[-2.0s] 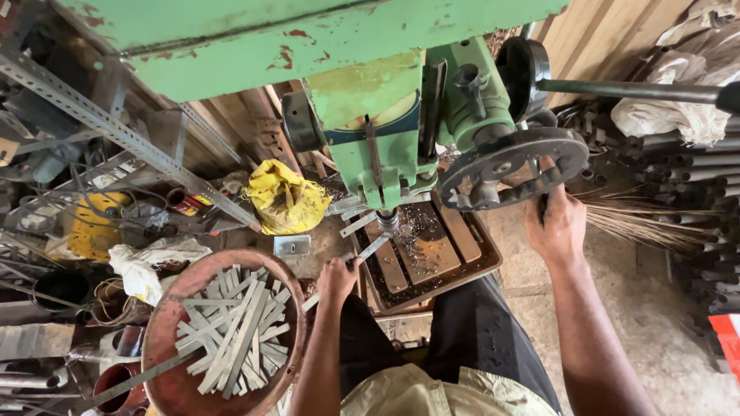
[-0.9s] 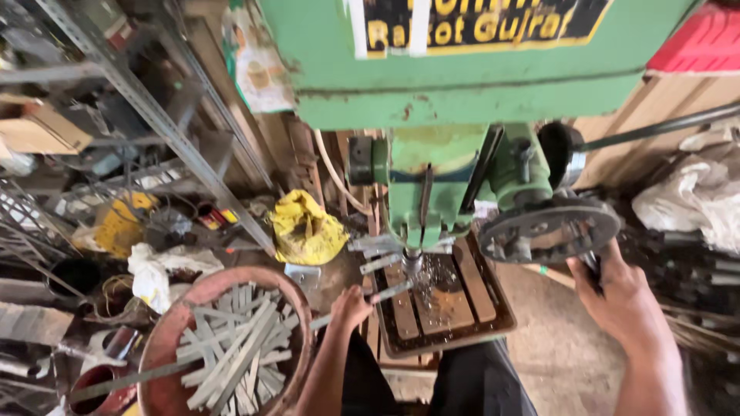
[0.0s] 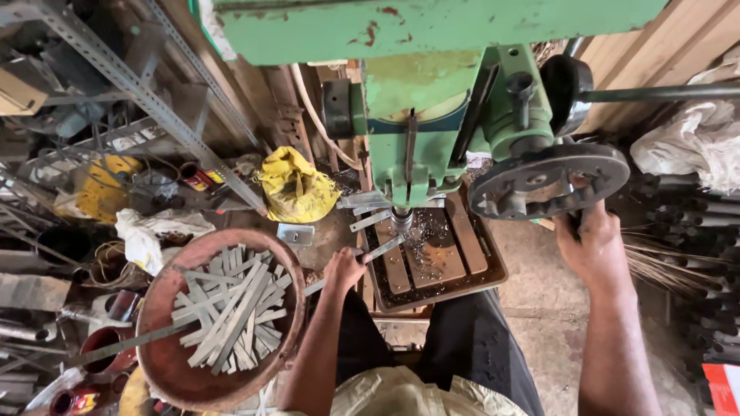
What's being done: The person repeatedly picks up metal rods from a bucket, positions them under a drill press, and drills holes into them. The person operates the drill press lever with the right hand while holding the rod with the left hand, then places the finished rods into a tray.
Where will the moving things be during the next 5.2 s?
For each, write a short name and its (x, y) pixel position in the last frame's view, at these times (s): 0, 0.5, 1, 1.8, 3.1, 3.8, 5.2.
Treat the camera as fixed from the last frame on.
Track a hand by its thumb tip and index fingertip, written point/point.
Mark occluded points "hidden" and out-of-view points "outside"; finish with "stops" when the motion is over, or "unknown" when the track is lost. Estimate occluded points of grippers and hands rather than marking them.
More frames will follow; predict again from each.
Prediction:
flat grey metal strip: (356, 263) (354, 264) (356, 266) (358, 264) (356, 263) (355, 264) (339, 246)
drill press feed lever with black grips: (575, 213) (570, 215) (573, 215) (568, 214) (554, 213) (553, 213) (574, 214)
left hand: (365, 260)/(352, 256) (361, 261)/(350, 260) (369, 258)/(350, 260) (369, 258)/(359, 252) (367, 251)/(358, 247) (365, 257)/(351, 259) (326, 246)/(325, 240)
right hand: (557, 212)/(576, 174) (557, 212)/(570, 182) (555, 209)/(562, 190) (554, 205)/(567, 177) (537, 197)/(555, 173) (539, 194)/(554, 177) (562, 209)/(570, 171)

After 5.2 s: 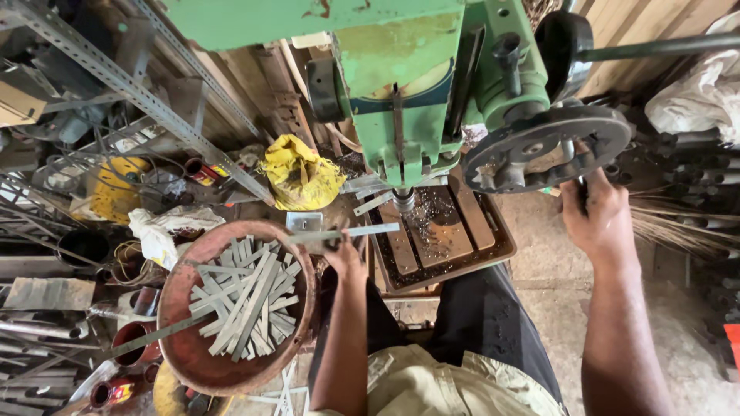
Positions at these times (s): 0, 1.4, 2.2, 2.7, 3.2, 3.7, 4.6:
drill press feed lever with black grips: (579, 185) (577, 196) (572, 196) (570, 194) (568, 192) (564, 191) (562, 191)
left hand: (330, 234)/(329, 228) (359, 232)/(342, 230) (353, 236)/(338, 238) (355, 238)/(348, 241) (369, 233)/(361, 228) (367, 227)/(359, 225) (373, 226)/(348, 232)
right hand: (567, 181)/(574, 140) (564, 183)/(570, 148) (558, 176)/(570, 159) (554, 174)/(568, 154) (554, 173)/(564, 160) (549, 173)/(561, 159) (547, 168)/(559, 155)

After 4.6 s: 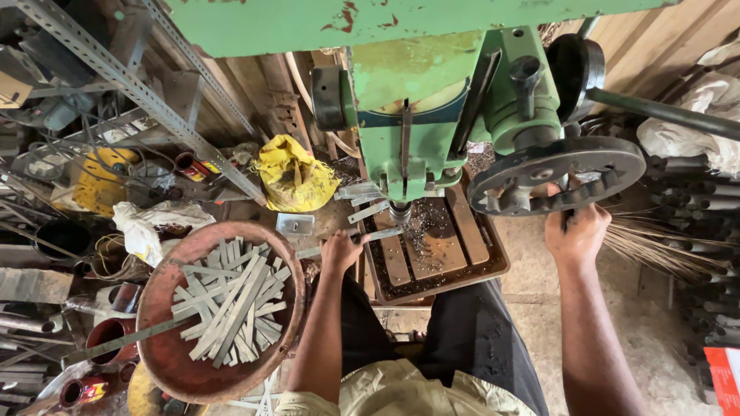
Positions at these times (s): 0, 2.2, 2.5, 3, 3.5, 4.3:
flat grey metal strip: hidden hidden hidden (238, 292) (340, 269) (355, 254)
drill press feed lever with black grips: (567, 213) hidden hidden (578, 219) (573, 215) (605, 215)
left hand: (371, 235)/(345, 239) (255, 393)/(243, 413) (231, 377)/(224, 376) (247, 287)/(243, 285) (351, 257)/(347, 252) (379, 241)/(357, 243)
right hand: (552, 189)/(565, 176) (555, 218)/(552, 227) (553, 210)/(550, 220) (572, 206)/(567, 206) (568, 204)/(574, 183) (585, 210)/(590, 233)

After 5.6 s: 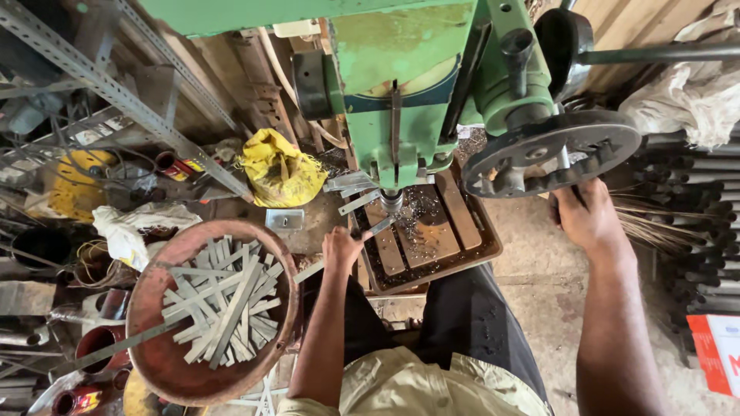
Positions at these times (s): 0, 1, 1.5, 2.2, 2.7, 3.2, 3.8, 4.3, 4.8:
drill press feed lever with black grips: (575, 188) (577, 192) (576, 195) (566, 196) (559, 191) (557, 187) (555, 189) (554, 188) (548, 187)
left hand: (371, 232)/(351, 242) (360, 237)/(347, 244) (365, 235)/(348, 246) (364, 239)/(346, 243) (362, 238)/(345, 242) (363, 239)/(344, 242) (356, 240)/(343, 243) (359, 236)/(341, 243) (355, 234)/(340, 239)
right hand: (555, 178)/(554, 198) (559, 181)/(551, 188) (554, 179)/(555, 194) (557, 180)/(554, 180) (548, 176)/(558, 183) (546, 174)/(548, 174) (543, 169)/(545, 169) (541, 165)/(543, 163) (536, 161)/(540, 160)

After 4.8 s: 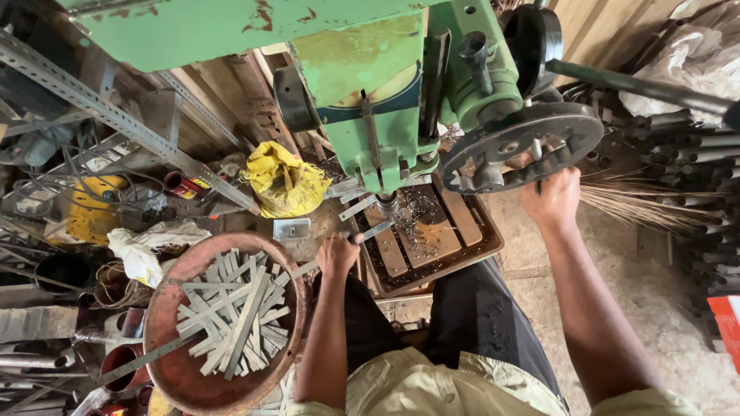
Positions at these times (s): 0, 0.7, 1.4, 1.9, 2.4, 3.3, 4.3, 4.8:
flat grey metal strip: (342, 247) (329, 245) (339, 241) (344, 232) (347, 244) stops
drill press feed lever with black grips: (539, 181) (567, 185) (563, 178) (572, 181) (568, 183) (559, 183) (553, 175) (551, 174)
left hand: (358, 239)/(343, 245) (334, 240)/(329, 236) (341, 237)/(332, 234) (336, 235)/(336, 225) (329, 252)/(343, 227) (328, 249)/(337, 233) (368, 233)/(355, 230) (367, 232)/(349, 236)
right hand: (525, 157)/(529, 155) (554, 180)/(563, 190) (547, 177)/(553, 184) (548, 169)/(553, 191) (548, 172)/(550, 182) (549, 179)/(554, 164) (546, 171)/(551, 167) (541, 169)/(549, 162)

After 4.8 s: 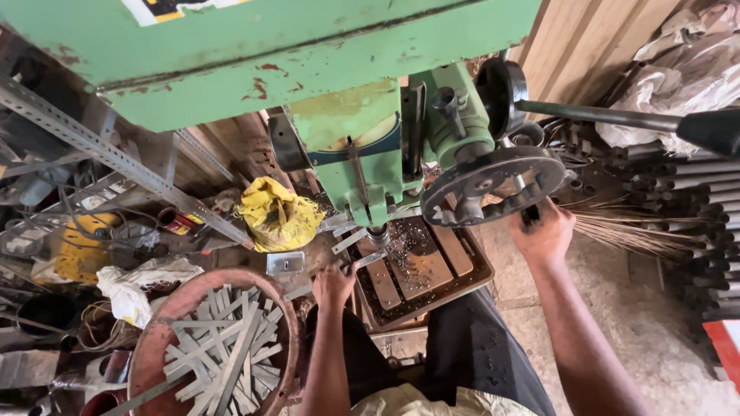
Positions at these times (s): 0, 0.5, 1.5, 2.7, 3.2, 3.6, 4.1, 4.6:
flat grey metal strip: hidden hidden hidden hidden (227, 342) (340, 298) (340, 285) (342, 284)
drill press feed lever with black grips: (528, 210) (530, 214) (518, 214) (534, 203) (539, 215) (532, 213) (539, 213) (546, 218)
left hand: (357, 267)/(339, 271) (359, 264)/(335, 272) (353, 266)/(339, 276) (233, 376)/(225, 370) (239, 322)/(235, 325) (352, 284)/(337, 284) (359, 269)/(340, 268) (363, 269)/(344, 271)
right hand: (519, 206)/(525, 199) (520, 208)/(525, 206) (509, 197)/(512, 202) (527, 205)/(526, 210) (527, 203)/(533, 212) (520, 204)/(529, 214) (533, 216)/(529, 213) (531, 217)/(541, 218)

